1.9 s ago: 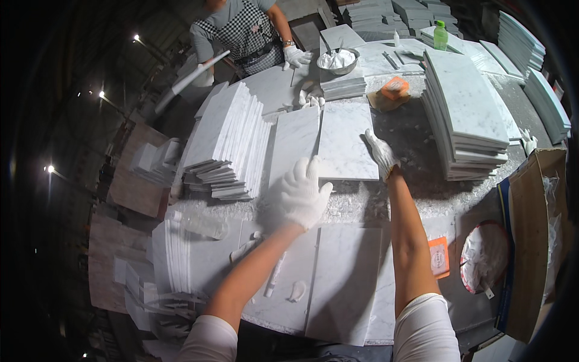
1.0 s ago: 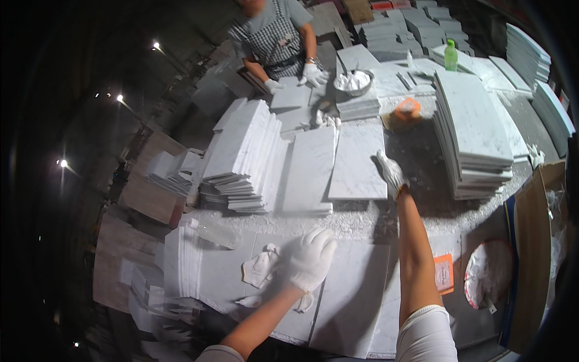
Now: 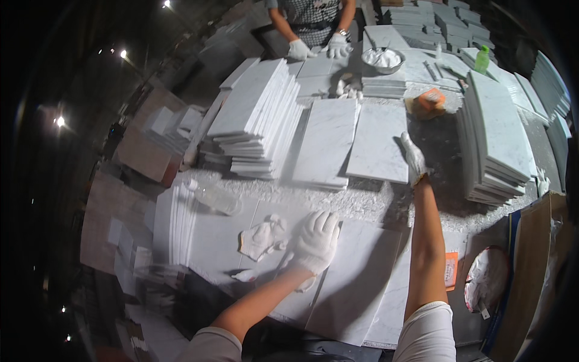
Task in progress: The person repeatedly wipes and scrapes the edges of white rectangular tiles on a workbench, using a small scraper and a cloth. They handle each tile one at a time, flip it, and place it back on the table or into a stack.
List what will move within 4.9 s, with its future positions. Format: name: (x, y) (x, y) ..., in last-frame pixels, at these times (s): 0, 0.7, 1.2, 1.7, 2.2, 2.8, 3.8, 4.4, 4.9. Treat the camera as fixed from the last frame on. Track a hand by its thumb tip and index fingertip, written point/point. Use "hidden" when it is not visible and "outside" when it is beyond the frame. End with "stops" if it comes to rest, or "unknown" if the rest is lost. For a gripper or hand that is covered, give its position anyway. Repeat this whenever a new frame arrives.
white rectangular marble tile: (380, 142) (397, 148) (403, 228) (295, 289) (258, 298) (160, 242) (166, 230) (169, 227) (172, 220)
left hand: (335, 230)/(335, 217) (344, 226)/(343, 213) (336, 240)/(339, 226) (268, 321)/(281, 311) (236, 325)/(246, 319) (153, 253)/(159, 251) (141, 222)/(142, 223) (151, 242)/(156, 240) (158, 237)/(159, 240)
right hand: (402, 135)/(394, 137) (413, 140)/(404, 145) (424, 283)/(411, 282) (309, 324)/(306, 317) (273, 327)/(275, 317) (349, 301)/(357, 285) (357, 302)/(358, 290) (351, 303)/(352, 292) (342, 306)/(344, 294)

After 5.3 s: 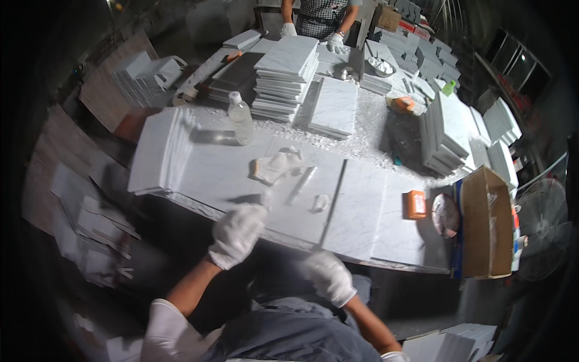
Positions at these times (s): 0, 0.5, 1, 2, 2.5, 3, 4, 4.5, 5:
white rectangular marble tile: (356, 208) (356, 208) (356, 208) (356, 208) (356, 208) (356, 208) (365, 212) (367, 206) (360, 200)
left hand: (257, 224)/(257, 211) (349, 246)/(353, 226) (362, 254)/(366, 233) (371, 195)/(375, 174) (367, 246)/(373, 227) (366, 185)/(364, 163) (367, 259)/(376, 250) (365, 257)/(375, 249) (348, 216)/(350, 206)
right hand: (312, 274)/(309, 263) (343, 291)/(343, 280) (343, 285)/(343, 276) (343, 282)/(344, 275) (343, 284)/(343, 276) (343, 283)/(344, 275) (345, 283)/(345, 276) (342, 259)/(347, 249) (331, 243)/(336, 230)

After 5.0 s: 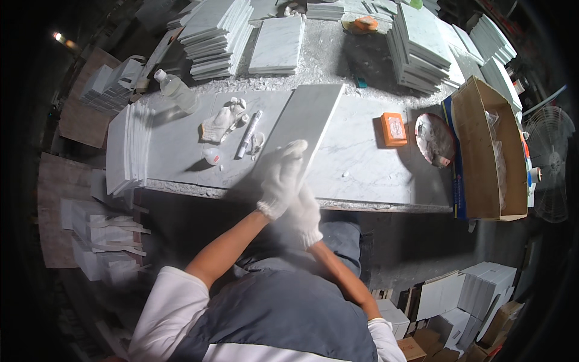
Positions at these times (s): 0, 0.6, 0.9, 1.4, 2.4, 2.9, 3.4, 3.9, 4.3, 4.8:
white rectangular marble tile: (300, 136) (324, 138) (328, 139) (326, 142) (323, 141) (339, 144) (334, 145) (329, 148) (334, 146) (336, 147)
left hand: (295, 157)/(300, 145) (315, 167)/(315, 148) (316, 131)/(314, 110) (321, 118)/(321, 121) (310, 123)/(310, 116) (330, 111)/(337, 98) (333, 117)/(337, 108) (355, 116)/(349, 108) (349, 120)/(343, 109) (324, 138)/(327, 120)
right hand: (288, 191)/(296, 175) (322, 202)/(336, 182) (322, 203)/(338, 183) (315, 194)/(328, 170) (315, 192)/(327, 171) (325, 194)/(337, 174) (324, 193)/(335, 175) (341, 191)/(347, 178) (351, 186)/(354, 169) (357, 186)/(361, 169)

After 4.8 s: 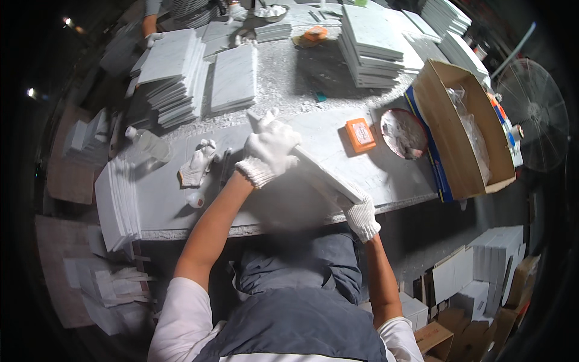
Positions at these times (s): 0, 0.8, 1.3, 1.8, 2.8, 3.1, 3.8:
white rectangular marble tile: (303, 170) (310, 164) (311, 158) (316, 158) (295, 184) (290, 186) (288, 191)
left hand: (293, 161)/(293, 143) (302, 158)/(297, 141) (306, 159)/(296, 140) (310, 150)/(306, 141) (282, 170)/(279, 159) (275, 178)/(281, 166) (282, 173)/(286, 161)
right hand: (336, 198)/(337, 182) (351, 189)/(348, 178) (353, 186)/(350, 174) (359, 180)/(356, 170) (337, 197)/(335, 194) (327, 199)/(322, 195) (333, 211)/(329, 204)

